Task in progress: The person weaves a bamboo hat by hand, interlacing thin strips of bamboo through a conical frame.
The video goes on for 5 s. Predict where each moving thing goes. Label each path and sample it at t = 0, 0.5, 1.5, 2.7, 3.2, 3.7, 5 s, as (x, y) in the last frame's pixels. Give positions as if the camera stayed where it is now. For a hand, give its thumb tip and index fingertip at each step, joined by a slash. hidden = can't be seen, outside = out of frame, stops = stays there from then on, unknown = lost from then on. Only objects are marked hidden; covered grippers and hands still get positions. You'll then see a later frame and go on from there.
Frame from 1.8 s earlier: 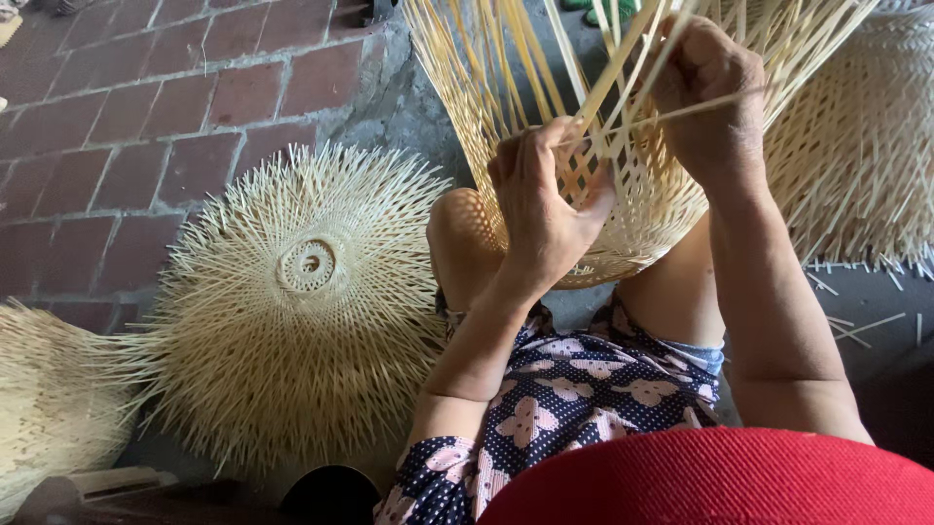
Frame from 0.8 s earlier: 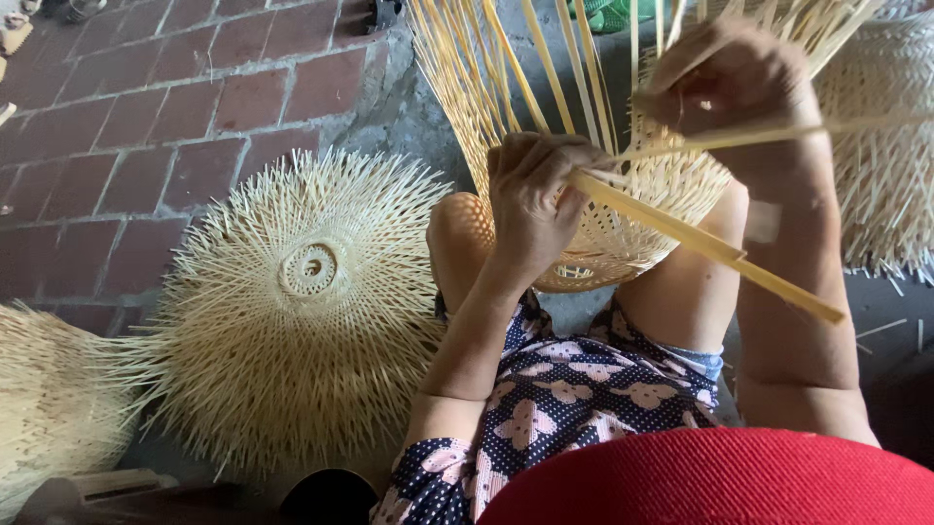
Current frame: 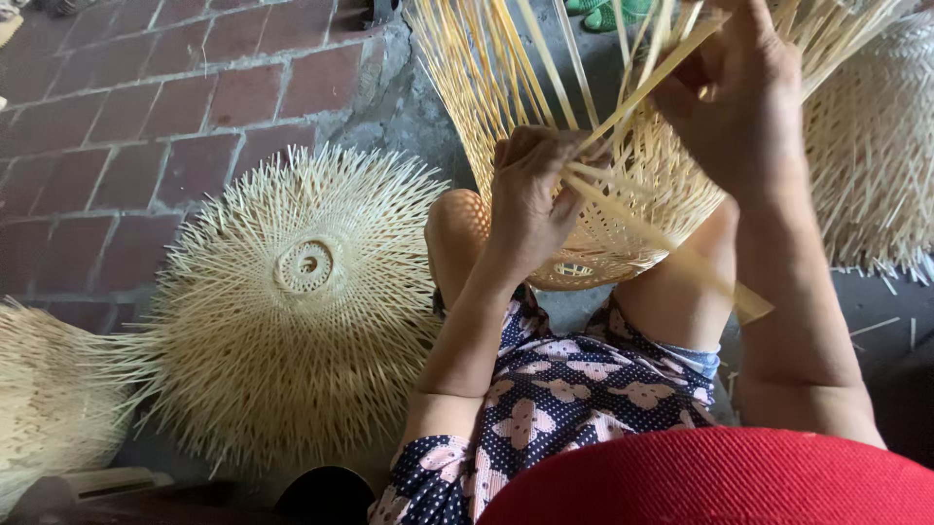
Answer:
partly woven bamboo hat: (623, 156) (618, 154) (614, 152) (612, 150) (604, 152) stops
left hand: (603, 174)/(594, 153) (599, 173)/(603, 161) (604, 167)/(602, 162) (588, 165)/(584, 158) (514, 125)/(490, 90) (527, 145)/(513, 144) (573, 169)/(556, 132)
right hand: (657, 76)/(670, 26) (616, 68)/(631, 55) (600, 106)/(607, 60) (589, 103)/(600, 90) (622, 73)/(633, 74) (653, 69)/(648, 54) (648, 60)/(641, 56)

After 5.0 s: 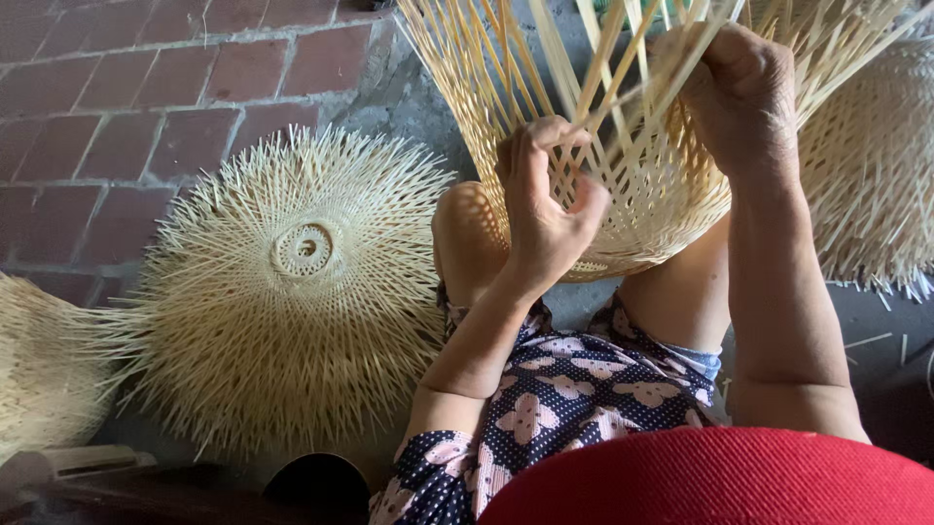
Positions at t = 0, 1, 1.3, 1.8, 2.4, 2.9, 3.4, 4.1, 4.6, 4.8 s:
left hand: (589, 169)/(575, 129) (606, 154)/(599, 126) (623, 177)/(610, 134) (620, 170)/(603, 122) (610, 161)/(608, 157) (616, 164)/(606, 139) (596, 157)/(599, 151) (607, 170)/(604, 152) (599, 158)/(595, 142) (592, 152)/(575, 130)
right hand: (671, 61)/(664, 57) (674, 64)/(659, 50) (663, 58)/(659, 52) (669, 57)/(704, 11) (641, 99)/(658, 90) (730, 114)/(720, 71) (614, 60)/(629, 50) (607, 96)/(629, 88) (628, 71)/(627, 39) (629, 75)/(614, 46)

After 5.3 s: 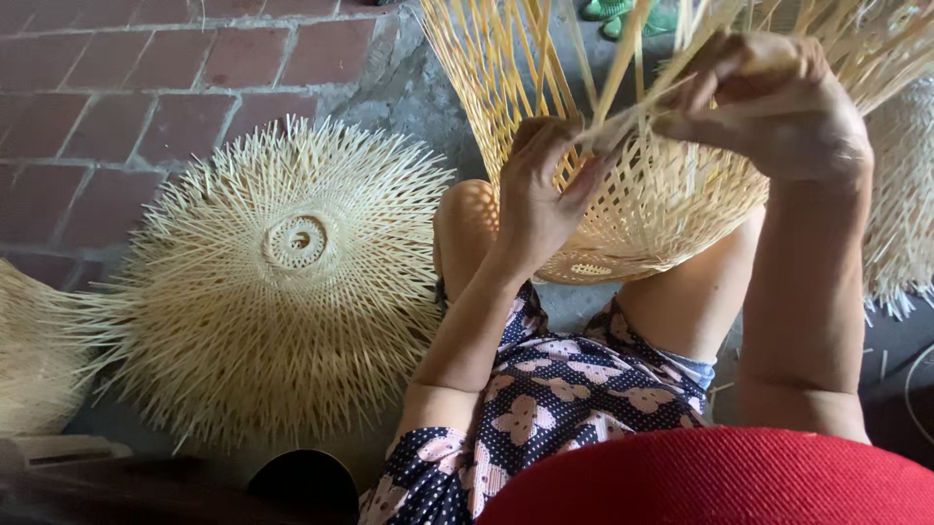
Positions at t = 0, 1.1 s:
right hand: (655, 117)/(675, 103) (608, 115)/(620, 100)

